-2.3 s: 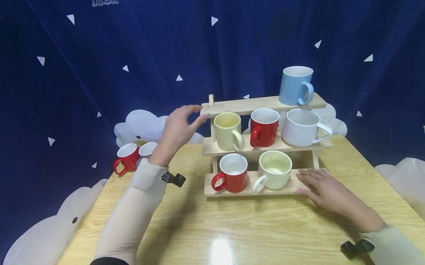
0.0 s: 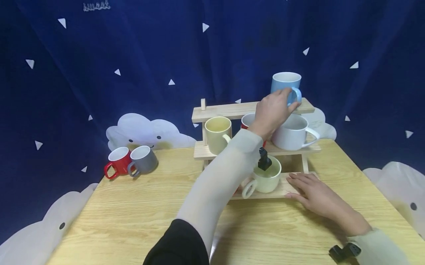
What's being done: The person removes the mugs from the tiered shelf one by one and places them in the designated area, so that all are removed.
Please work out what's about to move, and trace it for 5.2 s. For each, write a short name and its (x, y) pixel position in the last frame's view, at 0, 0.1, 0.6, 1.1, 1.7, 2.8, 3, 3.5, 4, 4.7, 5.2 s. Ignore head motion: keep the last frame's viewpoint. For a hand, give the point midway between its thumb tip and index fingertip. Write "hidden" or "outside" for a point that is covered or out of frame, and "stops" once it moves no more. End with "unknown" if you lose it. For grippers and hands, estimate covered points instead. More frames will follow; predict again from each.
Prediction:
light blue mug: (286, 88) (286, 87) (285, 86) (284, 87) (278, 90) (275, 92) (275, 92) (264, 88) (240, 80) (208, 84) (190, 91)
left hand: (298, 96) (300, 95) (302, 93) (294, 94) (275, 94) (265, 92) (263, 92) (251, 88) (227, 83) (195, 88) (177, 95)

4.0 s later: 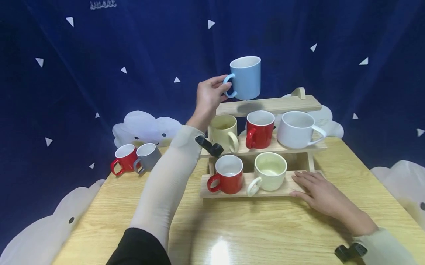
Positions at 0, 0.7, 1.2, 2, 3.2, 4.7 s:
light blue mug: (246, 78) (214, 82) (195, 89) (176, 104) (172, 139) (168, 152)
left hand: (232, 80) (201, 86) (183, 93) (165, 109) (162, 145) (160, 159)

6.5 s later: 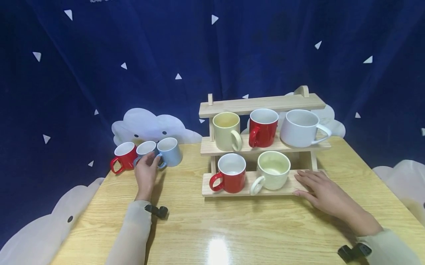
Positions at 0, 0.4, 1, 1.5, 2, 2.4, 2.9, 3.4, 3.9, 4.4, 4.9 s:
left hand: (159, 154) (162, 149) (177, 146) (201, 146) (224, 144) (239, 140) (245, 140) (236, 143) (224, 145) (219, 145) (215, 144)

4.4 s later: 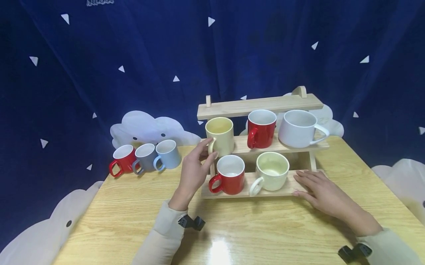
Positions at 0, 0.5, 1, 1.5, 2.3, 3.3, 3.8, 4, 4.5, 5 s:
yellow mug: (220, 136) (219, 136) (219, 137) (213, 135) (179, 126) (183, 143) (187, 150) stops
left hand: (217, 146) (214, 145) (210, 144) (202, 141) (169, 135) (174, 149) (178, 155) stops

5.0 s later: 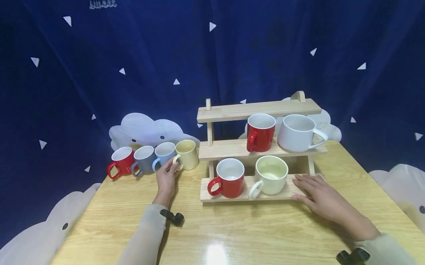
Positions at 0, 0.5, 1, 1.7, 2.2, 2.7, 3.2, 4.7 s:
left hand: (179, 159) (178, 160) (177, 157) (192, 147) (224, 143) (245, 142) (255, 140) (245, 138)

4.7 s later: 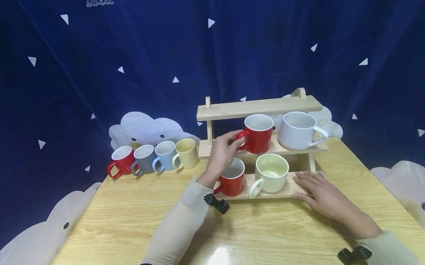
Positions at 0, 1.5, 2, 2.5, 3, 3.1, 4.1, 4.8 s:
red mug with white inside: (258, 134) (198, 133) (173, 140) (147, 150) (123, 157) (119, 159) (115, 173) (117, 176)
left hand: (245, 136) (184, 139) (158, 148) (133, 159) (110, 165) (106, 167) (102, 180) (103, 184)

